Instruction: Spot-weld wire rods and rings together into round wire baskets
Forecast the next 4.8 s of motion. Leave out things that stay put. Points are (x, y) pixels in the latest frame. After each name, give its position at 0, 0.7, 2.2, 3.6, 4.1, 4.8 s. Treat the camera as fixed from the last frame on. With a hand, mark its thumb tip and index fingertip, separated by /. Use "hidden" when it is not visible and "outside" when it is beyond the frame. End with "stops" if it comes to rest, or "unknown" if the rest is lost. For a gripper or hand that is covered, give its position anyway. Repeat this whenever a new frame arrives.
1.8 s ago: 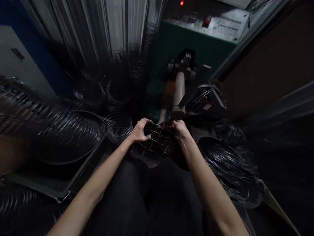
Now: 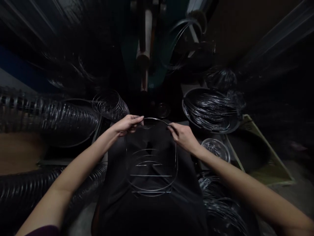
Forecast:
round wire basket: (151, 163) (153, 165) (151, 151) (149, 136) (146, 136) (149, 136)
left hand: (146, 116)/(142, 124) (142, 124)/(148, 118) (142, 105)/(142, 106) (139, 90)/(138, 93) stops
right hand: (169, 127)/(165, 127) (168, 129)/(164, 119) (161, 111)/(153, 102) (154, 92)/(151, 90) (151, 91)/(152, 92) (157, 93)/(158, 99)

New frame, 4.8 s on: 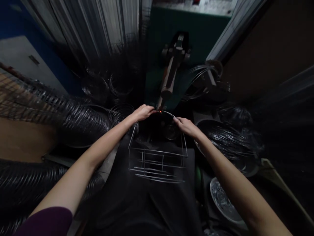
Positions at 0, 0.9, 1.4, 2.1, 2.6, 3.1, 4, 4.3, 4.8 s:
round wire basket: (157, 157) (151, 138) (151, 132) (146, 123) (146, 121) (146, 120) (147, 120) (145, 118) (146, 128)
short metal piece: hidden hidden hidden (167, 120) (162, 116) (162, 114) hidden hidden hidden
left hand: (157, 110)/(153, 114) (132, 135)/(133, 140) (138, 125)/(139, 133) (133, 121)/(135, 129) (134, 118)/(137, 126) (135, 115)/(137, 124) (134, 111)/(135, 120) (134, 108)/(135, 118) (145, 142)/(143, 146)
right hand: (173, 117)/(173, 123) (221, 184)/(221, 182) (225, 191)/(225, 191) (167, 117)/(169, 121) (162, 116)/(165, 118) (161, 114)/(165, 116) (169, 116)/(171, 119) (168, 117)/(169, 121) (155, 121)/(154, 123)

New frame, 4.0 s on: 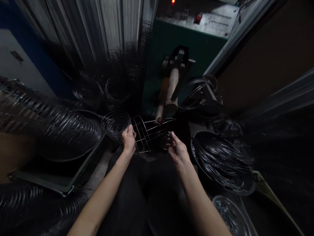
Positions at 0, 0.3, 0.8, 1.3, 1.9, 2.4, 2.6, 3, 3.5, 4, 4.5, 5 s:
round wire basket: (145, 134) (143, 132) (144, 144) (145, 154) (147, 157) (147, 151) (146, 148) (143, 148) (141, 143) (141, 138) stops
short metal piece: hidden hidden hidden hidden hidden hidden hidden hidden hidden (192, 166) (164, 132) (162, 129)
left hand: (131, 124)/(131, 134) (131, 121)/(132, 131) (143, 162)/(141, 165) (126, 145)/(130, 151) (136, 152)/(135, 159) (133, 148)/(132, 155) (133, 147)/(131, 154) (129, 143)/(130, 149) (125, 139)/(127, 145) (128, 135)/(128, 141) (128, 133)/(129, 140) (127, 132)/(129, 139)
right hand: (171, 131)/(171, 134) (170, 133)/(170, 137) (155, 136)/(154, 138) (161, 181)/(156, 177) (175, 157)/(171, 148) (175, 155)/(171, 148) (176, 154)/(171, 151) (221, 199)/(220, 198) (226, 221)/(227, 227) (195, 169)/(192, 167) (166, 133)/(166, 135) (163, 130)/(165, 133)

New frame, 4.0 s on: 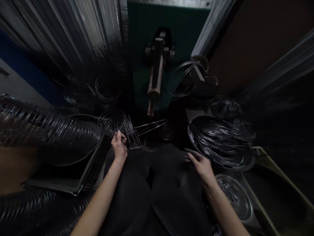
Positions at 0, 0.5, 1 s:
short metal piece: (188, 151) (155, 122) (152, 120)
right hand: (190, 153)/(188, 152) (156, 123)/(158, 125) (152, 120)/(157, 123)

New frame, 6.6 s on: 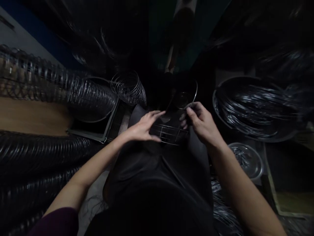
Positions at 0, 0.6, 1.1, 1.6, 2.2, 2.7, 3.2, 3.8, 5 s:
round wire basket: (168, 133) (171, 109) (170, 90) (167, 83) stops
curved wire rod: (195, 92) (190, 66) (180, 54) (176, 66) hidden hidden hidden hidden hidden
left hand: (166, 136)/(168, 111) (162, 109)/(165, 94) (164, 92)/(164, 77) (162, 85)/(162, 71) (163, 80)/(162, 66) (162, 86)/(151, 50) (156, 107)/(150, 96) (200, 139)/(206, 134) (231, 83)/(238, 90)
right hand: (184, 107)/(184, 109) (182, 70)/(183, 70) (174, 50)/(177, 54) (171, 45)/(175, 50) (170, 45)/(176, 49) (211, 59)/(210, 59) (244, 122)/(247, 120) (245, 120)/(245, 119) (211, 122)/(204, 123)

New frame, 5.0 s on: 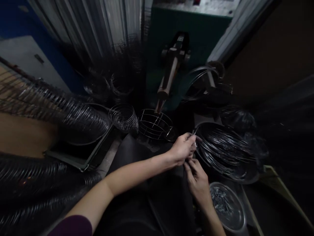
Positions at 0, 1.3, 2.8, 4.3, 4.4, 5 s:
round wire basket: (156, 126) (154, 123) (158, 153) (157, 168) (157, 169) (157, 142)
curved wire rod: (194, 141) (162, 109) hidden hidden hidden hidden
left hand: (194, 133)/(199, 138) (144, 120)/(146, 111) (141, 154)/(144, 134) (161, 162)/(164, 150) (151, 178)/(158, 162) (150, 143)/(152, 132)
right hand: (186, 160)/(183, 160) (161, 98)/(163, 101) (167, 136)/(165, 136) (165, 156)/(163, 159) (167, 160)/(166, 162) (161, 122)/(163, 124)

